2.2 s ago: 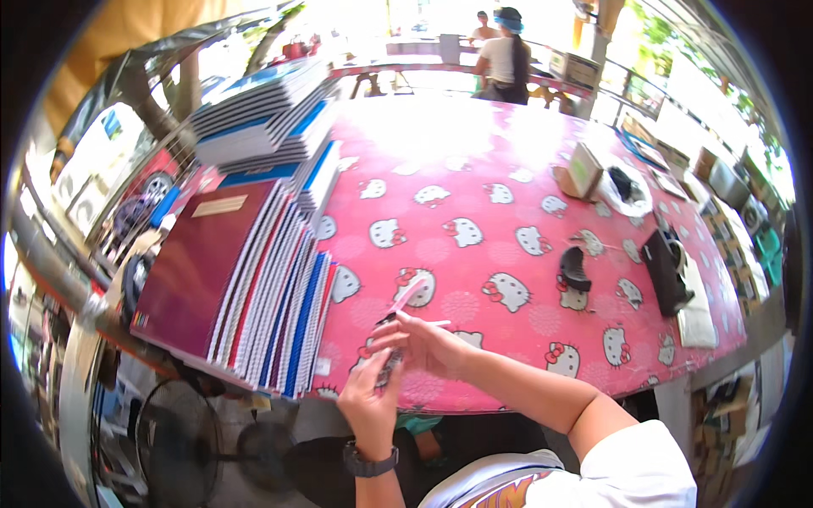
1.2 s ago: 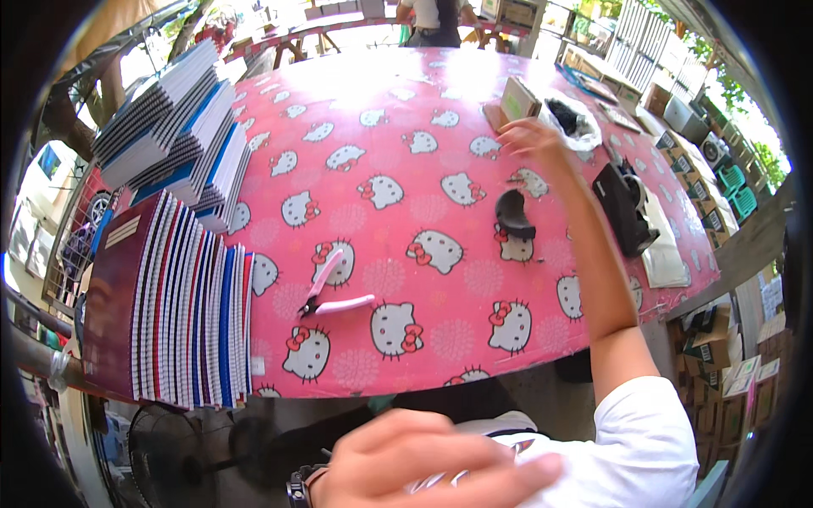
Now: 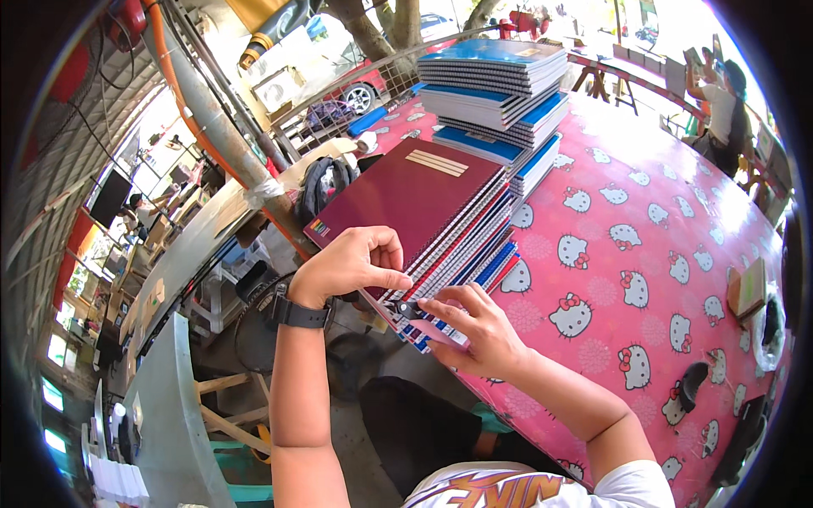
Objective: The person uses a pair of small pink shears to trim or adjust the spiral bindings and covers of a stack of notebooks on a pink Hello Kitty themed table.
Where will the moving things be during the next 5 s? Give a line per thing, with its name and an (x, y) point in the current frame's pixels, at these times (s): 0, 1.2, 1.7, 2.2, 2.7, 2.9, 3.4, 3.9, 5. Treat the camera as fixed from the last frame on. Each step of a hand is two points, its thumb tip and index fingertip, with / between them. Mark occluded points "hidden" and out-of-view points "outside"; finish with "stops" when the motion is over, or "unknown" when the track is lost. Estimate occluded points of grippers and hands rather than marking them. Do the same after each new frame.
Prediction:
small pink shears: (424, 319) (431, 332) (436, 328) (450, 331) (526, 328) (526, 328) (526, 328) (519, 349) (436, 332)
left hand: (413, 288)/(394, 268) (404, 291)/(416, 224) (400, 296)/(418, 221) (351, 238)/(346, 197) (288, 219)/(319, 213) (290, 221)/(320, 213) (304, 221)/(322, 214) (376, 314)/(355, 269) (376, 314)/(370, 286)
right hand: (441, 346)/(422, 301) (434, 339)/(420, 328) (434, 350)/(426, 318) (446, 362)/(440, 322) (442, 331)/(441, 322) (404, 321)/(402, 312) (417, 313)/(410, 304) (521, 374)/(528, 327) (436, 361)/(430, 331)

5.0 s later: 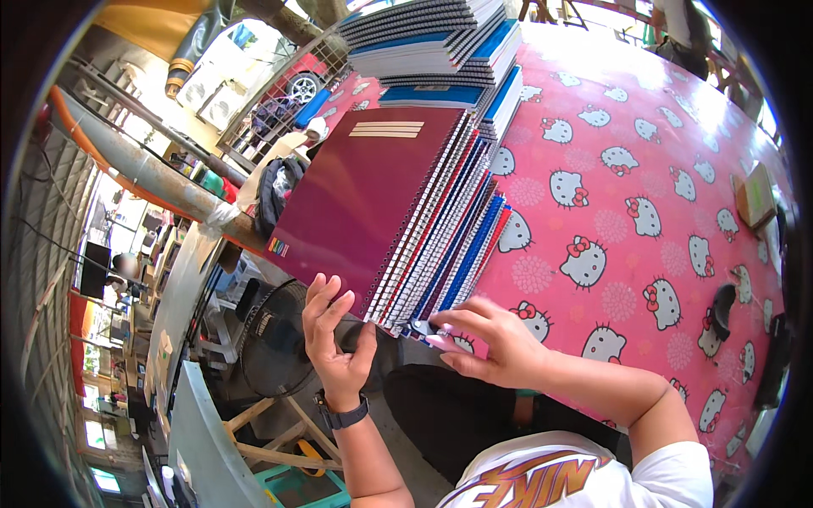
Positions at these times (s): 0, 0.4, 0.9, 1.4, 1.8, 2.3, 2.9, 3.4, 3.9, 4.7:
small pink shears: (440, 337) (431, 338) (444, 335) (448, 336) (441, 345) (439, 334) (443, 343) (443, 350) (442, 347) (459, 355)
left hand: (369, 321)/(351, 295) (369, 320)/(353, 294) (370, 327)/(347, 294) (368, 324)/(343, 291) (370, 323)/(348, 293) (371, 327)/(348, 292) (377, 332)/(344, 292) (377, 329)/(337, 290) (373, 329)/(341, 288) (399, 346)/(386, 329)
right hand: (450, 357)/(434, 324) (441, 349)/(429, 338) (449, 351)/(431, 314) (445, 359)/(432, 321) (449, 364)/(431, 335) (447, 350)/(431, 322) (448, 357)/(434, 327) (449, 365)/(434, 332) (444, 352)/(437, 345) (449, 346)/(440, 354)

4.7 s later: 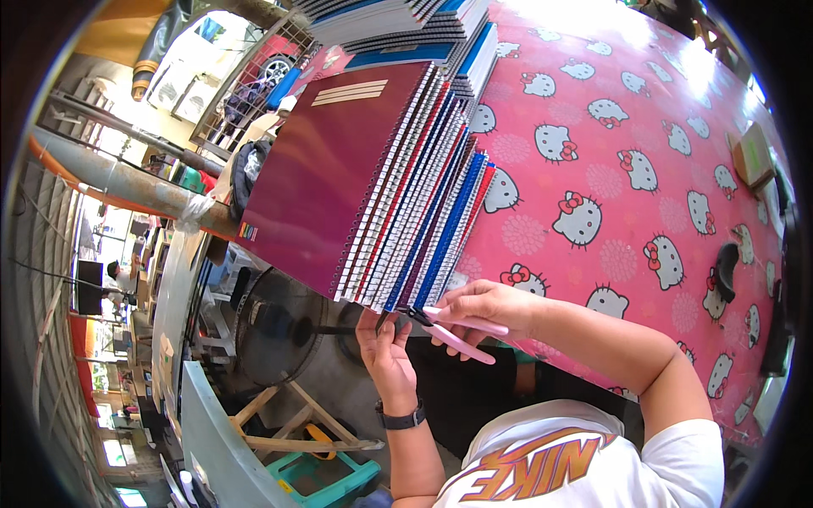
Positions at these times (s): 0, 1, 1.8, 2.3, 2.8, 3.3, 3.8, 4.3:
small pink shears: (447, 329) (442, 314) (504, 274) (508, 273) (468, 319) (436, 320) (433, 319) (448, 315)
left hand: (387, 322)/(372, 305) (387, 313)/(390, 299) (401, 310)/(334, 291) (394, 305)/(332, 287) (371, 322)/(344, 308) (324, 328)/(326, 313) (323, 329)/(322, 311) (359, 338)/(351, 320)
right hand: (439, 319)/(431, 327) (457, 331)/(438, 303) (505, 292)/(500, 248) (518, 303)/(511, 246) (489, 334)/(470, 296) (439, 333)/(432, 300) (428, 316)/(428, 322) (467, 334)/(445, 297)

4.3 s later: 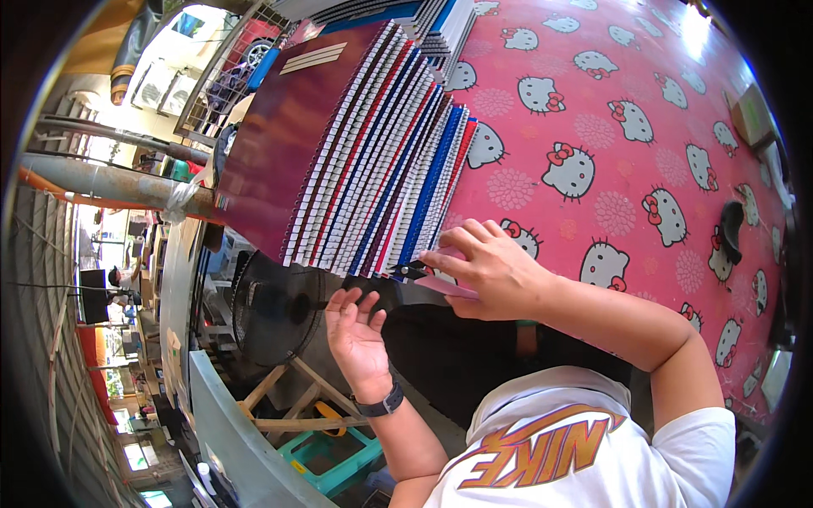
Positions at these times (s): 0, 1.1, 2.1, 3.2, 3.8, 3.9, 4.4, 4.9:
small pink shears: (434, 277) (445, 286) (436, 282) (453, 284) (450, 282) (447, 287) (455, 276) (462, 279)
left hand: (345, 308)/(338, 290) (381, 290)/(358, 285) unknown
right hand: (457, 296)/(429, 258) (463, 306)/(442, 271) (457, 306)/(427, 263) (479, 306)/(447, 268) (472, 300)/(444, 270) (467, 304)/(448, 282) (478, 297)/(452, 263) (466, 277)/(455, 278)

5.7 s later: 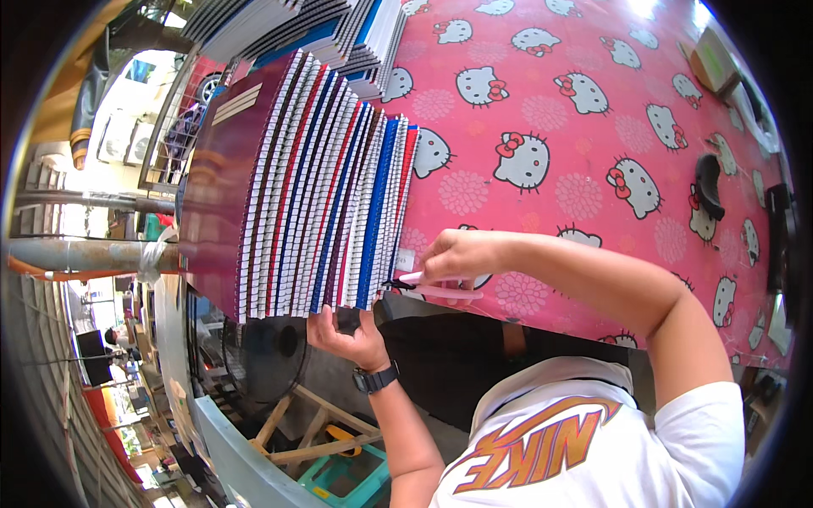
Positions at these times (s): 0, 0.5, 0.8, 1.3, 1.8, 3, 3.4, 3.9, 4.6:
small pink shears: (426, 286) (424, 284) (427, 286) (418, 298) (425, 286) (423, 288) (426, 286) (475, 218) (590, 172)
stack of spiral notebooks with maroon top cover: (290, 189) (290, 189) (290, 189) (290, 189) (290, 189) (290, 189) (290, 189) (290, 189) (315, 174)
left hand: (366, 296)/(322, 306) (372, 296)/(323, 304) (363, 313)/(334, 314) (370, 299)/(379, 298) (369, 295)/(376, 292) (376, 296)/(377, 291) (376, 296)/(377, 292) (276, 292)/(280, 268) (283, 268)/(289, 245)
right hand: (429, 287)/(428, 285) (449, 301)/(422, 273) (429, 286)/(433, 288) (439, 309)/(413, 282) (439, 306)/(426, 278) (443, 304)/(429, 278) (441, 302)/(429, 277) (487, 233)/(477, 204) (432, 208)/(424, 189)

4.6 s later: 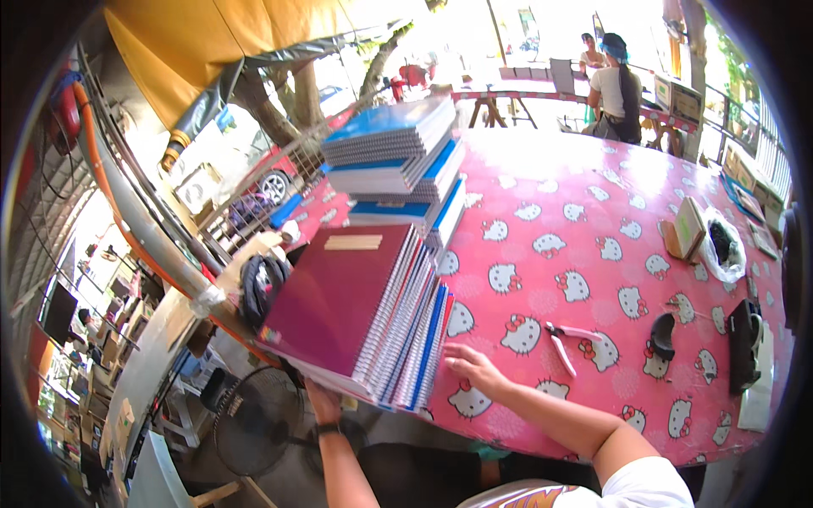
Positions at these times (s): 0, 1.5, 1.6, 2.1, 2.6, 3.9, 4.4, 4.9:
small pink shears: (565, 340) (565, 340) (565, 340) (565, 340) (565, 340) (380, 324) stops
stack of spiral notebooks with maroon top cover: (360, 314) (351, 300) (351, 300) (352, 293) (350, 282) (343, 279) stops
left hand: (303, 375)/(313, 360) (451, 367)/(425, 352) (415, 400)/(396, 391) (386, 392)/(364, 388) (406, 374)/(376, 366) (341, 338)/(330, 329) (351, 340)/(336, 330) (345, 345)/(332, 335)
right hand: (446, 361)/(441, 348) (453, 289)/(447, 285) (457, 316)/(454, 308) (414, 315)/(415, 301) (537, 341)/(544, 298) (391, 335)/(388, 311) (379, 332)/(396, 324) (392, 338)/(393, 319)

